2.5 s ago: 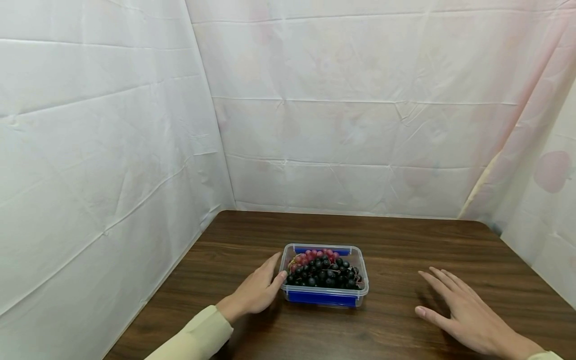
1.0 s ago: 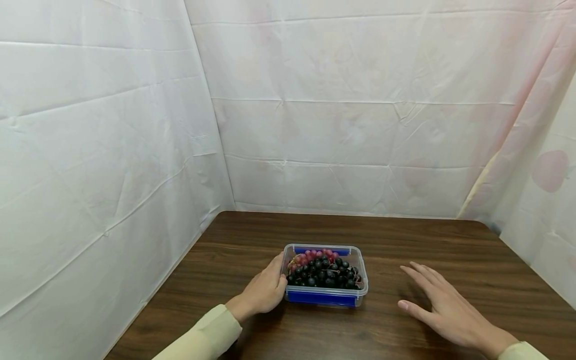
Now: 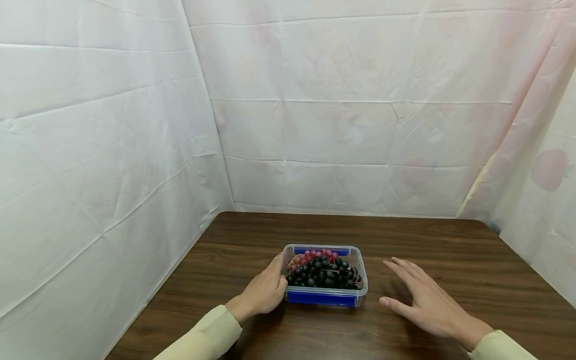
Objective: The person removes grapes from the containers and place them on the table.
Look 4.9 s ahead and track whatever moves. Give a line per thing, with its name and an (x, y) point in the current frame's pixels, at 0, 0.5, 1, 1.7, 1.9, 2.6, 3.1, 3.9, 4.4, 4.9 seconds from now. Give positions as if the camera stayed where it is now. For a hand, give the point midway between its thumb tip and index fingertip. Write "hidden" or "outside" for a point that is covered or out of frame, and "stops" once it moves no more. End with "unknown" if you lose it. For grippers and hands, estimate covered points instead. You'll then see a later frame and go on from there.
right hand: (382, 281) (373, 279) (366, 277) (355, 272) (352, 271) (343, 267) (335, 268) (325, 269) (322, 269) (319, 269)

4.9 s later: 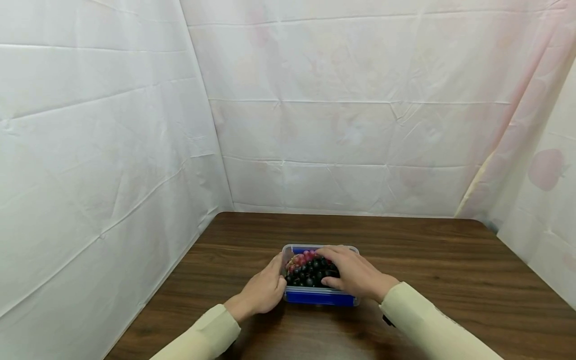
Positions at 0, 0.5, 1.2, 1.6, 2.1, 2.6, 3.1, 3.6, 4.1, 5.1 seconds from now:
bunch of black grapes: (319, 272) (319, 272) (315, 272) (316, 272) (315, 271) (315, 267) (318, 260) (325, 248) (334, 239) (357, 226)
right hand: (318, 269) (312, 270) (311, 272) (312, 273) (311, 270) (315, 263) (320, 256) (327, 246) (335, 239) (358, 226)

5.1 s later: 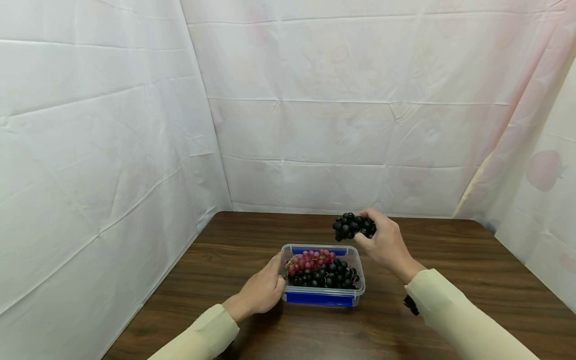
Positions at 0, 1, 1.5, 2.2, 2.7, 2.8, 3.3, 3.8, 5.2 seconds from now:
bunch of black grapes: (356, 227) (369, 232) (374, 240) (379, 252) (378, 257) (378, 258) (380, 261) stops
right hand: (358, 226) (375, 231) (377, 240) (385, 253) (390, 263) (390, 264) (392, 267) (394, 270) (391, 261)

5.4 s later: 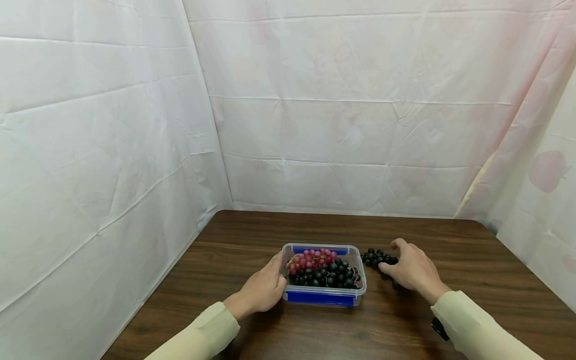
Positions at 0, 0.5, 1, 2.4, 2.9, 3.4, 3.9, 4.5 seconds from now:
right hand: (387, 258) (369, 253) (357, 255) (332, 268) (331, 269) (330, 273) (327, 278) (326, 278)

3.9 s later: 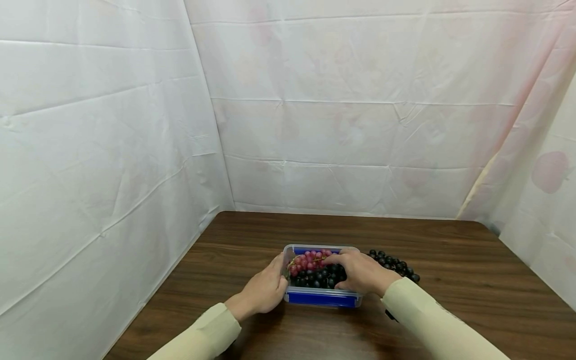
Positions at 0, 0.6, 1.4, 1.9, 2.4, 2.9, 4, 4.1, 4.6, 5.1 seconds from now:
bunch of black grapes: (327, 276) (326, 276) (325, 277) (325, 277) (324, 277) (325, 276) (328, 274) (328, 273) (331, 268) (334, 262)
right hand: (328, 279) (327, 279) (326, 283) (326, 281) (326, 278) (326, 277) (327, 271) (327, 270) (328, 264) (332, 259)

